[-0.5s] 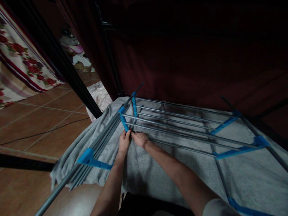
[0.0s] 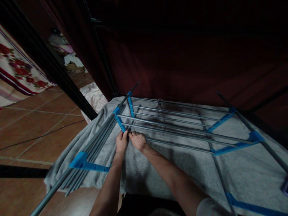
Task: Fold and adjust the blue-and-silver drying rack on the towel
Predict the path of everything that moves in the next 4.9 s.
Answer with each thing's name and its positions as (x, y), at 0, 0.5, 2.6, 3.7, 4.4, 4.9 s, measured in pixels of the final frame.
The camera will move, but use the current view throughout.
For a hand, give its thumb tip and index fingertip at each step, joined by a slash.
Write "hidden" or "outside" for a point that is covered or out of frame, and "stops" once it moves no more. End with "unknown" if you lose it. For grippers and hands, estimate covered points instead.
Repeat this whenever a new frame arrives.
blue-and-silver drying rack: (167, 131) (163, 126) (168, 125) stops
silver metal rod: hidden hidden (167, 129) (170, 142) stops
left hand: (127, 131)/(128, 132) (127, 130)/(127, 130) (139, 147)/(140, 142) (131, 149)/(133, 144) (143, 141)/(148, 134) (143, 140)/(149, 133)
right hand: (132, 137)/(129, 136) (134, 138)/(137, 140) (183, 137)/(184, 135) (191, 152)/(188, 149) stops

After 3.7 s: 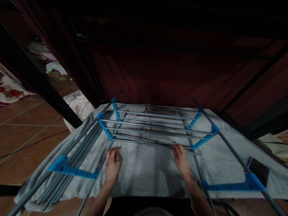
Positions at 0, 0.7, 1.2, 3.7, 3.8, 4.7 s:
silver metal rod: (155, 143) (155, 143) (154, 143) hidden (150, 149) (150, 141)
left hand: (117, 154)/(120, 150) (129, 145)/(133, 137) (129, 144)/(135, 136) unknown

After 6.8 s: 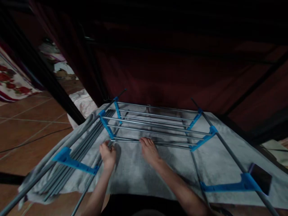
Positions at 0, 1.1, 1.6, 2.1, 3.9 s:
left hand: (113, 146)/(112, 142) (111, 135)/(114, 131) (110, 134)/(113, 132) stops
right hand: (143, 146)/(138, 141) (123, 139)/(122, 135) (111, 138)/(114, 137) stops

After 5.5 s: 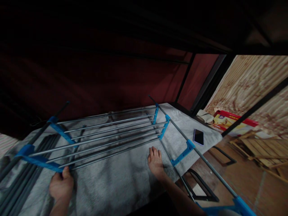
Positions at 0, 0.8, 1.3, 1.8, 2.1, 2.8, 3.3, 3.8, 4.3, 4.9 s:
right hand: (151, 157)/(149, 149) (166, 127)/(169, 122) unknown

